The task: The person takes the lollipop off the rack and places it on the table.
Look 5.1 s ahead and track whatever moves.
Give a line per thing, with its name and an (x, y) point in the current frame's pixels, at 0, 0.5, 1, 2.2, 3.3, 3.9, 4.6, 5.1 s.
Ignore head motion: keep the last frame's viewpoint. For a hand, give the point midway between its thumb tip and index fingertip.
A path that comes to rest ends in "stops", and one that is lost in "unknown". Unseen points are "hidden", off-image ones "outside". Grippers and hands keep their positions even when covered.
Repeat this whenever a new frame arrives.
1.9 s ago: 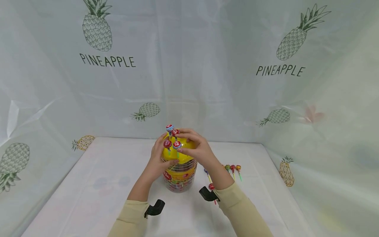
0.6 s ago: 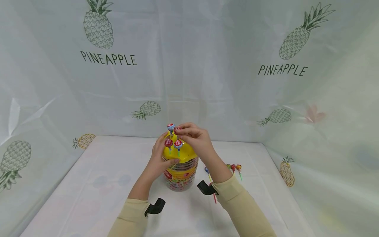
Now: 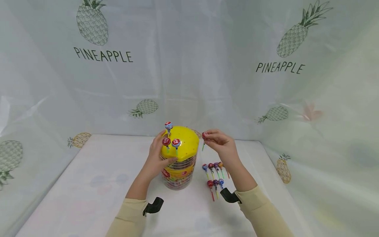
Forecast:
dark red lollipop with green stick: (205, 137) (221, 157) (225, 173) (226, 181) stops
blue lollipop with green stick: (176, 143) (176, 143) (176, 143) (176, 143) (176, 143) (176, 143) (186, 143) (206, 150)
right hand: (205, 140) (221, 158) (227, 176) (228, 183) (220, 151) (192, 145) (187, 144) (207, 151)

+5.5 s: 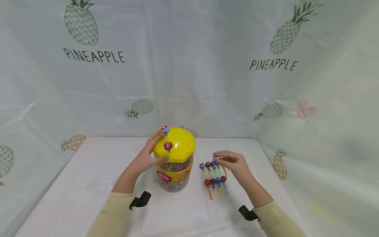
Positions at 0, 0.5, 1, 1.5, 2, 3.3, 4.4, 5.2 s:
blue lollipop with green stick: (216, 159) (228, 171) (229, 176) (229, 179) stops
right hand: (217, 160) (230, 171) (232, 178) (231, 181) (230, 181) (218, 149) (177, 153) (175, 150)

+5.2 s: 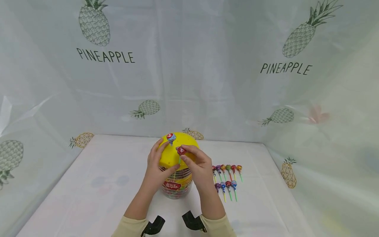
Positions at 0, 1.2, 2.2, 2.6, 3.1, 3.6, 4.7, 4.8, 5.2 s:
dark red lollipop with green stick: (181, 151) (246, 160) (242, 180) (241, 182) (240, 182) (240, 183) hidden hidden (240, 185)
right hand: (182, 152) (248, 162) (245, 184) (243, 185) (242, 186) (243, 185) (209, 148) (201, 148) (184, 146)

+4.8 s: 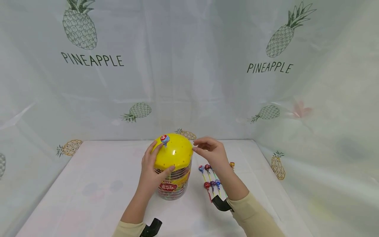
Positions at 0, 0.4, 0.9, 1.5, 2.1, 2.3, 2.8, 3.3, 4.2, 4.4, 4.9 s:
blue lollipop with yellow stick: (165, 139) (165, 139) (164, 140) (170, 137) (193, 138) (201, 141) (215, 154) (232, 167) (240, 177) stops
right hand: (194, 147) (177, 147) (167, 142) (171, 138) (194, 140) (203, 143) (218, 155) (235, 167) (242, 181) stops

